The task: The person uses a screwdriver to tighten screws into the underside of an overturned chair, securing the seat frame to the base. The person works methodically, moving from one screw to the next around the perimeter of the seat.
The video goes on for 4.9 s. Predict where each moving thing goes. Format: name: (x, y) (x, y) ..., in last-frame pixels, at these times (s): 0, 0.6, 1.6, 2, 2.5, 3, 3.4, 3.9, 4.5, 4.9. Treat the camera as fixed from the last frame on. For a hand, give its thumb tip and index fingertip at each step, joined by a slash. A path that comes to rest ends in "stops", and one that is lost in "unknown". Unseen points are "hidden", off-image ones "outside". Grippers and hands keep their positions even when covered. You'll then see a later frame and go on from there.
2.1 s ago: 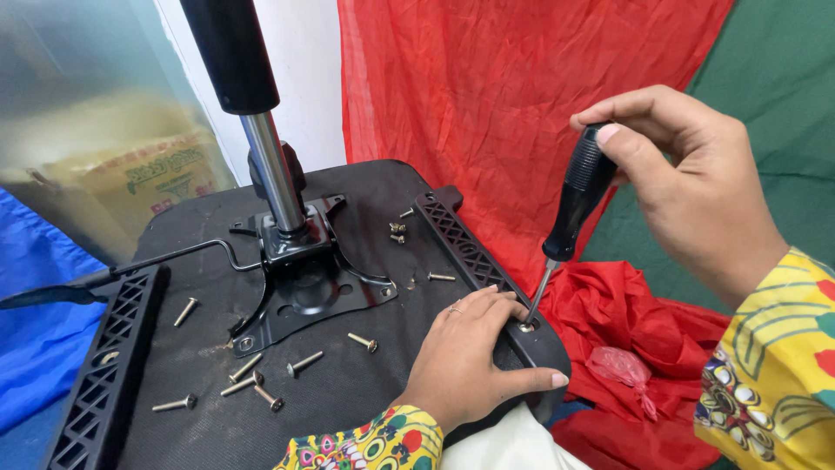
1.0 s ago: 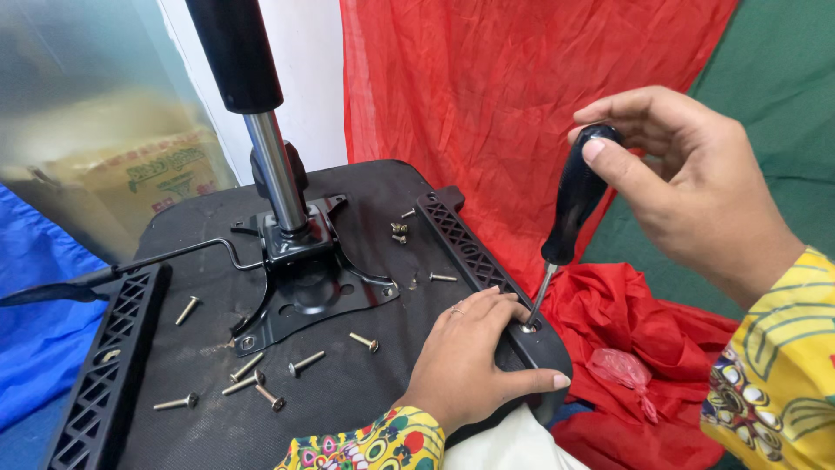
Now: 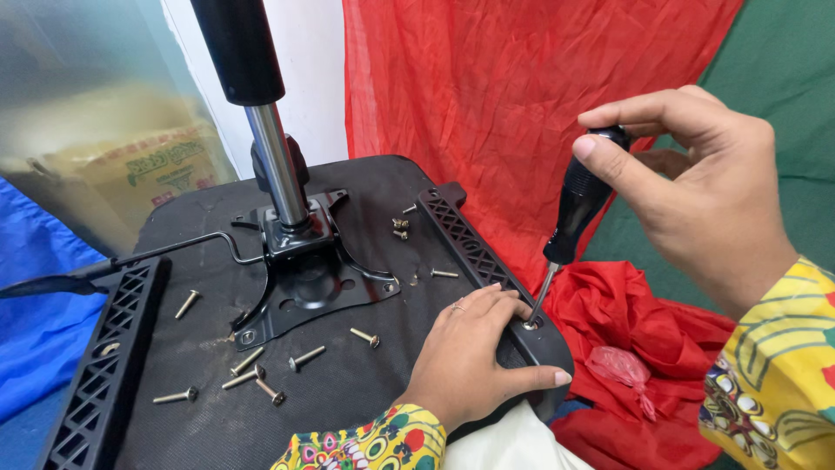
black-handled screwdriver: (574, 211) (577, 212) (579, 211) (573, 212) (581, 211) (577, 212) (577, 211) (572, 211) (573, 210) (586, 197)
left hand: (562, 382)/(522, 318) (563, 384)/(522, 319) (562, 382)/(523, 319) (562, 383)/(521, 319) (559, 382)/(522, 318) (563, 385)/(522, 321) (562, 384)/(522, 320) (560, 383)/(521, 316) (561, 379)/(521, 312) (527, 324)/(520, 314)
right hand: (587, 151)/(593, 117) (596, 145)/(595, 119) (592, 152)/(598, 115) (595, 150)/(587, 125) (608, 144)/(611, 103) (593, 151)/(588, 125) (594, 156)/(589, 122) (595, 152)/(580, 126) (587, 166)/(578, 127) (588, 160)/(597, 107)

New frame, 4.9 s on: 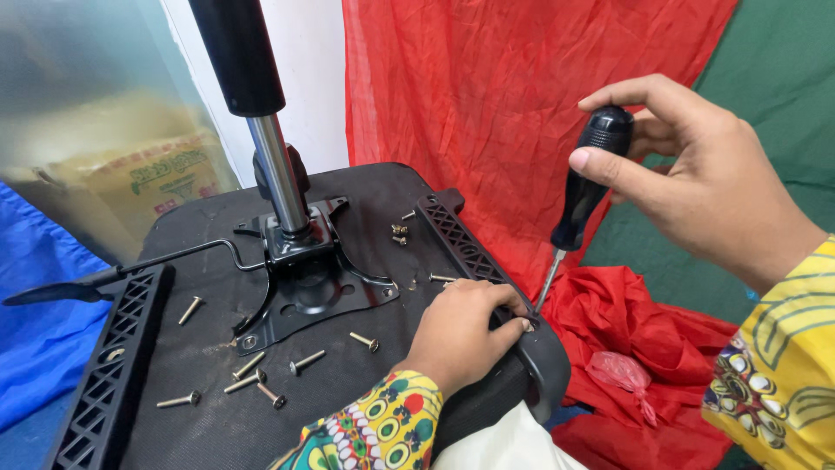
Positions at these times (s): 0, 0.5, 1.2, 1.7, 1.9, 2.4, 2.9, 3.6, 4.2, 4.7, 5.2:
black-handled screwdriver: (581, 202) (593, 202) (582, 209) (582, 209) (581, 209) (542, 248) (526, 293) (505, 292) (476, 297) (457, 289) (441, 273)
long silver bolt: (527, 325) (527, 326) (527, 326) (521, 323) (508, 326) (430, 351) (420, 349) stops
left hand: (526, 328)/(518, 318) (521, 329)/(522, 320) (526, 317)/(514, 312) (507, 319)/(512, 311) (484, 319)/(490, 319) (431, 352)/(438, 348) (419, 366)/(417, 332) (310, 381)/(290, 349) (277, 349)/(258, 319) (268, 344)/(256, 317) (269, 342)/(254, 315)
right hand: (582, 167)/(590, 115) (596, 152)/(602, 108) (581, 172)/(586, 132) (582, 171)/(588, 129) (584, 172)/(590, 130) (571, 187)/(572, 161) (556, 237)/(555, 236) (535, 233)/(535, 255) (422, 270)/(428, 255) (401, 284)/(407, 267) (403, 285)/(409, 267)

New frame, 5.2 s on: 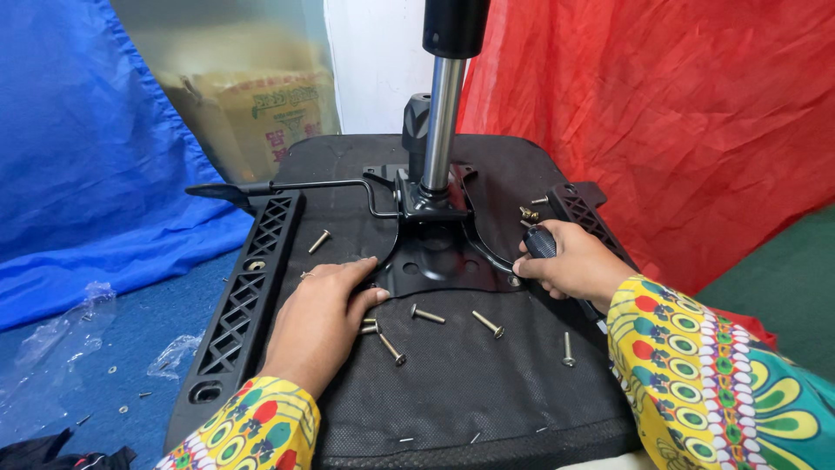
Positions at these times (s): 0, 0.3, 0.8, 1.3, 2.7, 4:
black-handled screwdriver: (561, 268) (556, 263) (566, 277) (557, 274) (563, 279) (527, 319)
left hand: (382, 295)/(369, 263) (382, 294)/(366, 263) (380, 296)/(361, 265) (380, 296)/(368, 269) (374, 296)/(364, 262) (374, 322)/(382, 306)
right hand: (516, 270)/(523, 253) (516, 271)/(525, 255) (512, 273)/(518, 257) (516, 270)/(523, 262) (516, 278)/(524, 257) (526, 248)/(501, 267)

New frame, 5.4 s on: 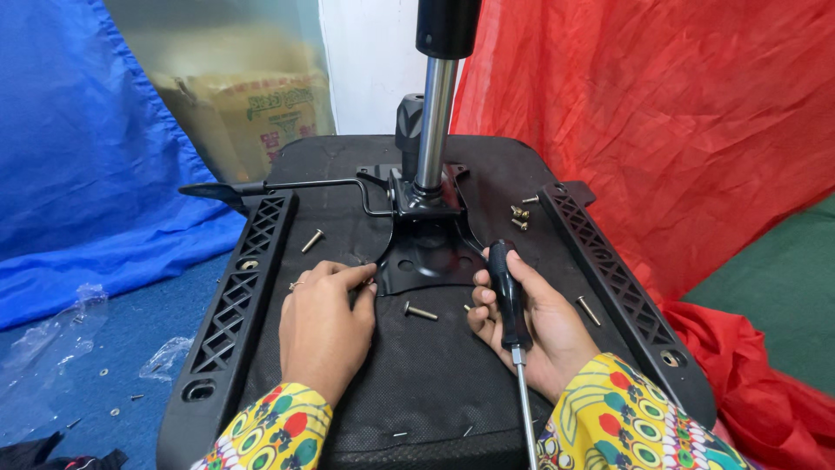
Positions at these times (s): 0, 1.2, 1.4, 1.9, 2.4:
black-handled screwdriver: (513, 326) (420, 327) (337, 217) (374, 179) (372, 181)
left hand: (370, 287)/(370, 272) (390, 251)/(402, 280) (296, 152)/(318, 170) (384, 124)/(383, 100) (376, 128)/(364, 93)
right hand: (512, 251)/(490, 258) (413, 268)/(392, 321) (382, 297)/(366, 303) (370, 256)/(369, 249) (373, 260)/(371, 252)

